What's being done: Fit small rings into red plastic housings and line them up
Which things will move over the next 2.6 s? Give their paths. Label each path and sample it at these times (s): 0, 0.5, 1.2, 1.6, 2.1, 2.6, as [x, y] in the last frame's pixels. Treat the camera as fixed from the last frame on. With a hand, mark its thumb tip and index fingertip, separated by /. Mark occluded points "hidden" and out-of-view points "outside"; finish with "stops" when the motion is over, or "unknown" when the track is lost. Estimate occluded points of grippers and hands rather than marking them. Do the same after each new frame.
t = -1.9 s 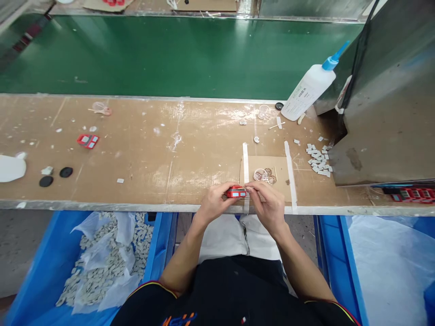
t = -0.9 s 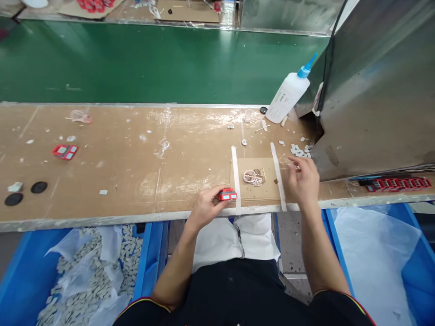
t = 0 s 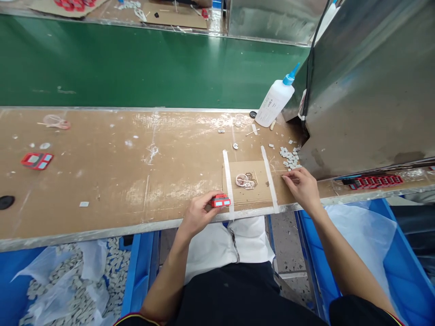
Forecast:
red plastic housing: [221, 202] [222, 204] [224, 214] [224, 214] [234, 220] [237, 216]
thin applicator stick: [285, 175] [293, 185] hidden hidden hidden hidden
left hand: [222, 205]/[224, 195] [221, 208]/[226, 191] [226, 216]/[226, 210] [225, 214]/[226, 210] [229, 226]/[233, 222] [232, 221]/[235, 216]
right hand: [284, 174]/[283, 178] [290, 187]/[288, 190] [230, 208]/[230, 214] [231, 215]/[226, 215] [230, 229]/[230, 214] [235, 227]/[231, 212]

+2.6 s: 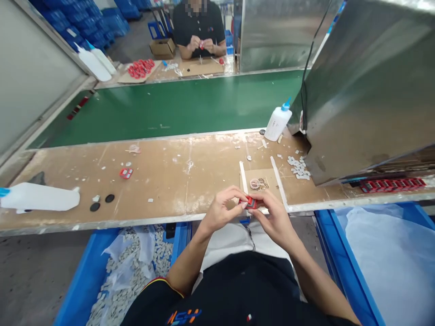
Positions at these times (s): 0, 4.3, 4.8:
left hand: [247, 205]/[249, 202] [229, 188]/[231, 188] [237, 187]/[234, 187]

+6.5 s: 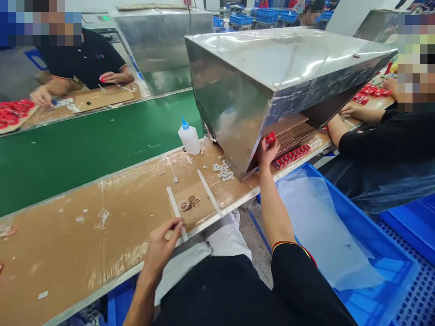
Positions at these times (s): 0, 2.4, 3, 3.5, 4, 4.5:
red plastic housing: hidden hidden hidden [263, 238] [164, 244] [184, 228]

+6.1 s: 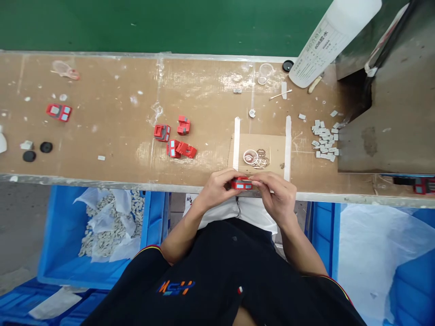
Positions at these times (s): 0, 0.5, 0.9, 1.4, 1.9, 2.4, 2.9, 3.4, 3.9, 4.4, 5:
red plastic housing: [241, 184] [241, 183] [240, 183] [242, 182] [237, 188] [235, 193] [232, 192] [240, 194] [236, 187] [233, 193] [433, 182]
thin applicator stick: [248, 179] [248, 179] [257, 155] [315, 151] [293, 172] hidden hidden hidden hidden hidden hidden
left hand: [247, 189]/[247, 180] [246, 189]/[247, 179] [243, 189]/[244, 177] [241, 188]/[245, 179] [241, 192]/[245, 176] [241, 193]/[243, 187] [237, 190]/[240, 189] [240, 192]/[240, 193] [241, 194]/[246, 177] [241, 196]/[248, 186] [192, 160]/[185, 143]
right hand: [254, 179]/[247, 181] [253, 179]/[244, 182] [262, 154]/[255, 155] [321, 153]/[313, 153] [294, 173]/[291, 173] [246, 184]/[244, 189] [244, 193]/[239, 190] [240, 195]/[240, 184] [244, 190]/[245, 180] [243, 193]/[244, 197] [425, 185]/[422, 189]

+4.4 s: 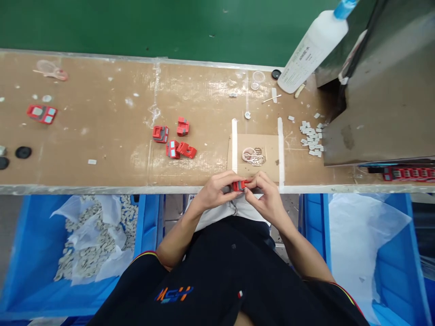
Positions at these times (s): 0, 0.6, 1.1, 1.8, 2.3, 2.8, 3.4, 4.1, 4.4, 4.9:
red plastic housing: [239, 186] [394, 168] [392, 169] [389, 170] stops
red plastic housing: [188, 150] [188, 150] [188, 156] [231, 173] stops
thin applicator stick: hidden hidden hidden [254, 157] [253, 152] [257, 152] [241, 167] [258, 155] [275, 151] [298, 147]
left hand: [242, 192]/[248, 182] [192, 160]/[186, 143] [191, 157]/[190, 151] [233, 177]/[235, 165] [229, 177]/[236, 168] [233, 176]/[236, 171] [233, 176]/[236, 171] [232, 177]/[236, 171] stops
right hand: [244, 188]/[245, 192] [390, 171]/[388, 175] [348, 194]/[342, 191] [255, 158]/[251, 159] [256, 150]/[247, 154] [263, 149]/[257, 152] [247, 165]/[241, 167] [260, 155]/[254, 157] [286, 151]/[280, 142] [301, 149]/[295, 150]

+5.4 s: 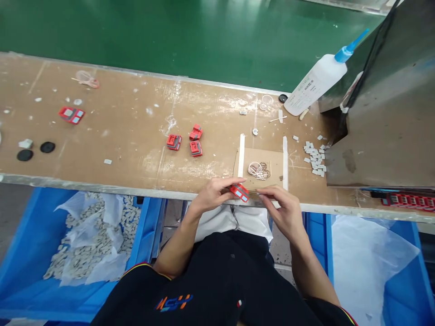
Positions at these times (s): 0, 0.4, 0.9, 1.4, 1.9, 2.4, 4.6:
red plastic housing: [196, 149] [196, 149] [196, 149] [196, 149] [196, 149] [196, 149] [214, 173]
left hand: [235, 193]/[245, 182] [235, 194]/[243, 190] [235, 193]/[241, 190] [239, 195]/[242, 191] [239, 195]/[244, 184] [239, 198]/[246, 189] [200, 158]/[226, 155]
right hand: [263, 193]/[258, 191] [247, 190]/[243, 191] [246, 196]/[239, 193] [242, 193]/[241, 184] [244, 193]/[243, 185] [244, 195]/[244, 200] [249, 245]/[246, 238]

